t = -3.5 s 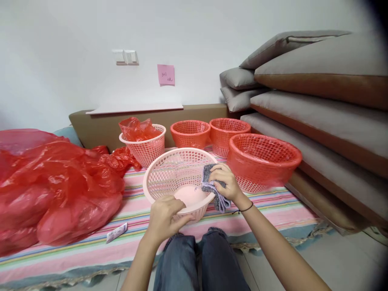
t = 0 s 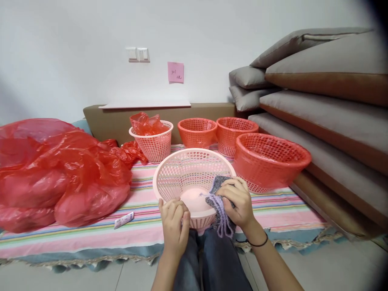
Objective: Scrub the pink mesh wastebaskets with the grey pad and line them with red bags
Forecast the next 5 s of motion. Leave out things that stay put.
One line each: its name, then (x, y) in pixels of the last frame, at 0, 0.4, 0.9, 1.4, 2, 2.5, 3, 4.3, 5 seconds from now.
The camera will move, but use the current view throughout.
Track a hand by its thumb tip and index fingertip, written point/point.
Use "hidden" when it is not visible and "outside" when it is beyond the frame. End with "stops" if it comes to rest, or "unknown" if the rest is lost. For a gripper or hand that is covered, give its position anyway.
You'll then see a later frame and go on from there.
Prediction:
grey scrubbing pad with purple edging: (221, 200) (225, 198) (228, 197) (224, 197) (222, 197) (233, 211) (227, 205) (215, 190) (224, 176)
left hand: (183, 212)/(188, 215) (205, 213)/(212, 204) (213, 212)/(219, 211) (211, 210)/(215, 206) (223, 218)/(223, 207) (227, 220)/(222, 207) (223, 218)/(221, 207) (195, 197)/(194, 206) (182, 201)/(186, 209)
right hand: (223, 197)/(216, 200) (221, 202)/(224, 196) (228, 206)/(225, 202) (224, 207)/(217, 205) (227, 206)/(215, 198) (216, 176)/(212, 173) (228, 184)/(222, 184) (208, 201)/(206, 191) (227, 176)/(222, 174)

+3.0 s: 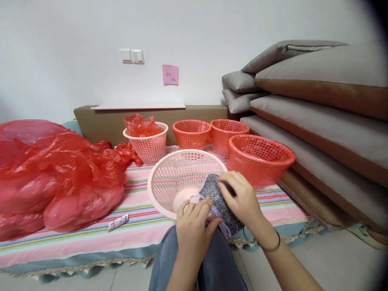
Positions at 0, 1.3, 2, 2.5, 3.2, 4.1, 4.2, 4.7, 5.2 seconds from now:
pink mesh wastebasket: (187, 184) (187, 178) (188, 182) (188, 181) (188, 184) (192, 188) (194, 188) (191, 190) (190, 192)
grey scrubbing pad with purple edging: (219, 202) (209, 189) (217, 175) (208, 200) (213, 186) (222, 184) (220, 193) (216, 195) (220, 189)
left hand: (216, 215)/(214, 205) (190, 196)/(189, 205) (178, 200)/(181, 208) (161, 188)/(164, 196) (171, 192)/(175, 188) (171, 195)/(170, 214) (174, 194)/(172, 214) (172, 201)/(164, 219) (172, 204)/(176, 211)
right hand: (220, 183)/(215, 182) (202, 200)/(200, 190) (219, 175)/(216, 174) (183, 211)/(187, 201) (205, 191)/(203, 187) (222, 192)/(216, 189) (214, 205)/(211, 199) (213, 198)/(210, 199) (220, 191)/(214, 194)

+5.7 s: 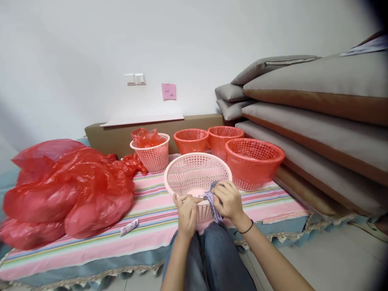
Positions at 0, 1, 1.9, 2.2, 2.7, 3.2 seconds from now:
pink mesh wastebasket: (198, 184) (195, 178) (195, 185) stops
grey scrubbing pad with purple edging: (214, 199) (207, 196) (222, 189) (217, 181) (256, 209) (205, 244)
left hand: (193, 204)/(202, 202) (180, 191)/(188, 200) (174, 189)/(178, 204) (171, 196)/(175, 210) (179, 210)/(180, 201) (204, 256)/(205, 230)
right hand: (215, 194)/(211, 196) (206, 191)/(206, 195) (225, 185)/(221, 189) (215, 196)/(216, 175) (271, 201)/(254, 194) (206, 275)/(213, 229)

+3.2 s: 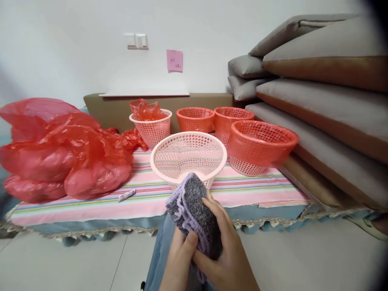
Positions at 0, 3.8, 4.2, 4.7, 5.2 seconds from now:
pink mesh wastebasket: (189, 160) (210, 191) (203, 191) (195, 183) (195, 177)
grey scrubbing pad with purple edging: (194, 214) (247, 199) (203, 184) (193, 186) (190, 195)
left hand: (191, 225)/(196, 202) (193, 225)/(193, 226) (182, 227)/(184, 211) (165, 192)/(165, 184) (177, 195)/(180, 189)
right hand: (191, 242)/(204, 201) (236, 198)/(250, 175) (195, 197)/(202, 175) (186, 195)/(192, 176) (186, 206)/(186, 191)

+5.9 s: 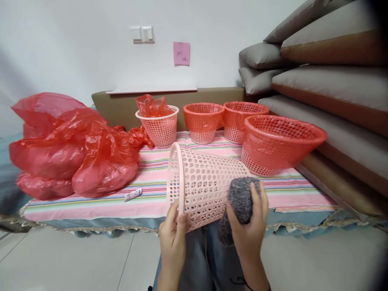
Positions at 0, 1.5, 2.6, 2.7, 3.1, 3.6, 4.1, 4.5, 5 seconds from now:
pink mesh wastebasket: (205, 187) hidden (204, 190) (204, 190) (208, 187) (207, 187) (207, 187) (205, 196) (213, 190)
grey scrubbing pad with purple edging: (241, 205) (206, 198) (232, 198) (238, 197) (201, 193) (195, 196) (205, 202) (247, 200) (191, 194)
right hand: (227, 200)/(249, 182) (203, 197)/(204, 174) (231, 183)/(231, 169) (238, 181)/(239, 167) (194, 196)/(194, 173) (185, 199)/(187, 174) (197, 197)/(201, 175) (237, 186)/(246, 168) (178, 206)/(178, 178)

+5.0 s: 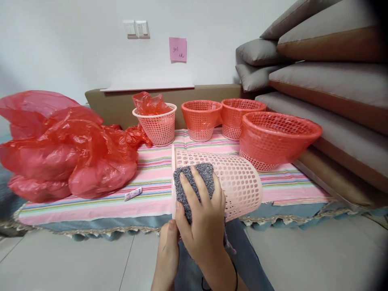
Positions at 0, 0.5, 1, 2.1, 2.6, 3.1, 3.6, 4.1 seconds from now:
pink mesh wastebasket: (215, 187) (212, 187) (207, 198) (209, 191) (209, 193) (215, 194) (221, 195) (234, 196)
grey scrubbing pad with purple edging: (194, 191) (197, 195) (202, 189) (246, 193) (249, 194) (251, 200) (259, 199) (222, 196)
left hand: (174, 213)/(184, 207) (179, 214)/(195, 216) (176, 220)/(196, 197) (180, 209)/(186, 192) (180, 218)/(186, 202) unknown
right hand: (181, 203)/(181, 176) (193, 186)/(189, 164) (195, 174)/(190, 158) (244, 178)/(252, 163) (239, 187)/(264, 173) (243, 192)/(259, 177) (251, 192)/(265, 178) (208, 205)/(213, 186)

